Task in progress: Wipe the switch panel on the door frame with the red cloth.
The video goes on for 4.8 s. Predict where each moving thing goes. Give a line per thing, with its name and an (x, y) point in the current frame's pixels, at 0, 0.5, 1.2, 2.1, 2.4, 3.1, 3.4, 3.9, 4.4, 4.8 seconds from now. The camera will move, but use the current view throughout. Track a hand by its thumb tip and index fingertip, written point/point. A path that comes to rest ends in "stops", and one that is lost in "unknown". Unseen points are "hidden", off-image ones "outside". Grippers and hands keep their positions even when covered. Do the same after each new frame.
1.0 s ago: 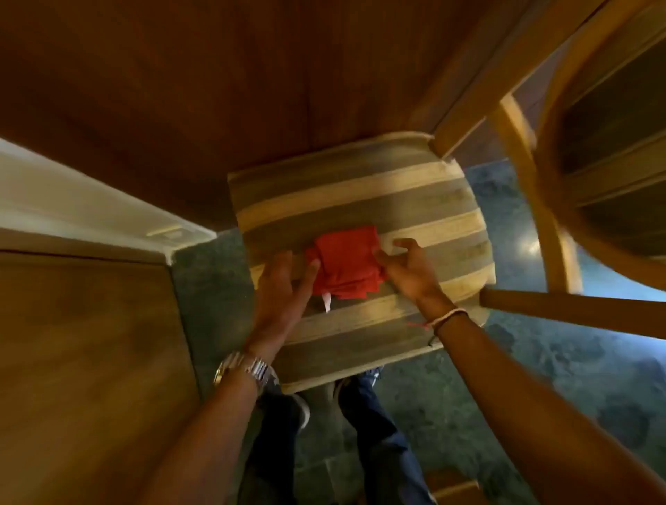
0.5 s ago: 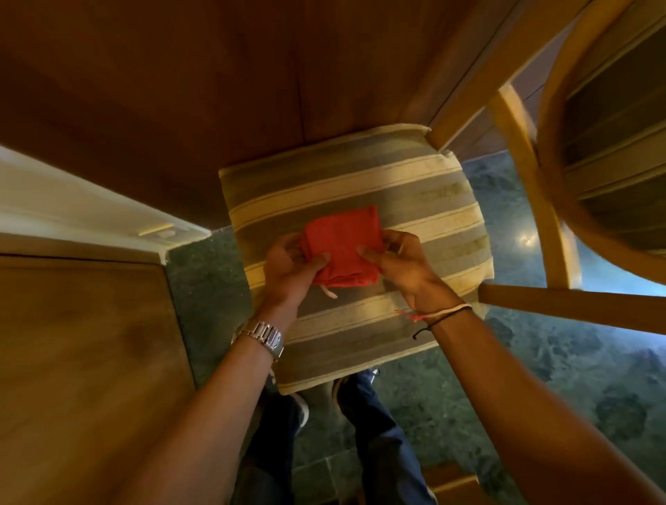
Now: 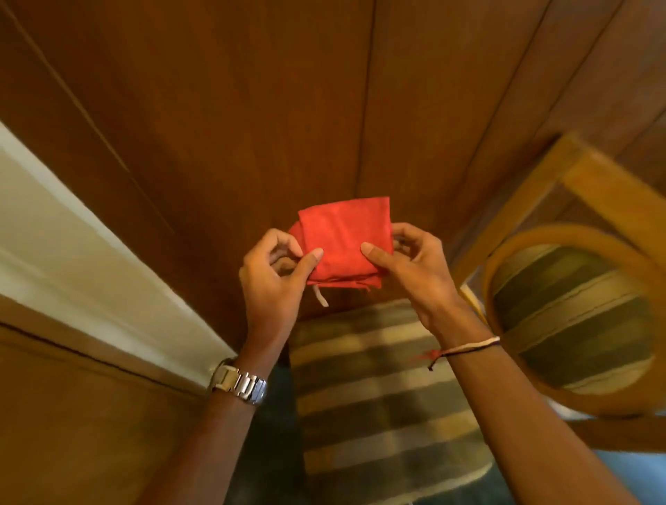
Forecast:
right hand: (366, 253)/(373, 238) outside unknown

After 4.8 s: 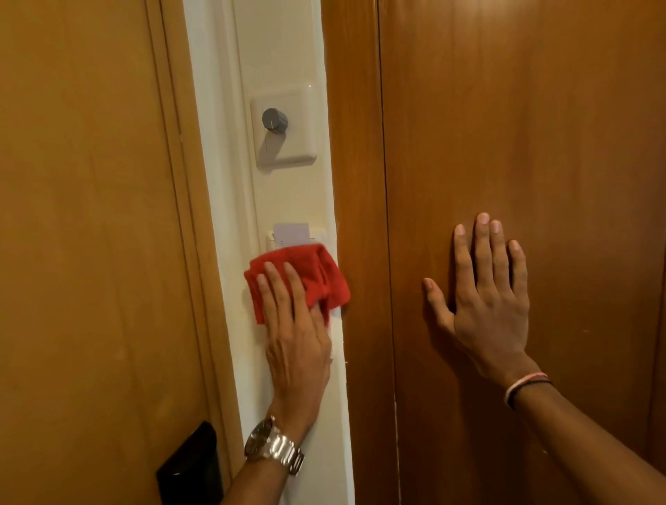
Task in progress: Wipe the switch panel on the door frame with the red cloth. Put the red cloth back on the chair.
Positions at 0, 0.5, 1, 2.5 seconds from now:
red cloth: (298, 282) (297, 278) (294, 278) outside
left hand: (318, 308)/(282, 273) (316, 299)/(280, 267) (307, 303)/(273, 272) outside/(573, 485)
right hand: (431, 277)/(469, 225) (431, 277)/(469, 226) (432, 279)/(468, 228) outside/(654, 491)

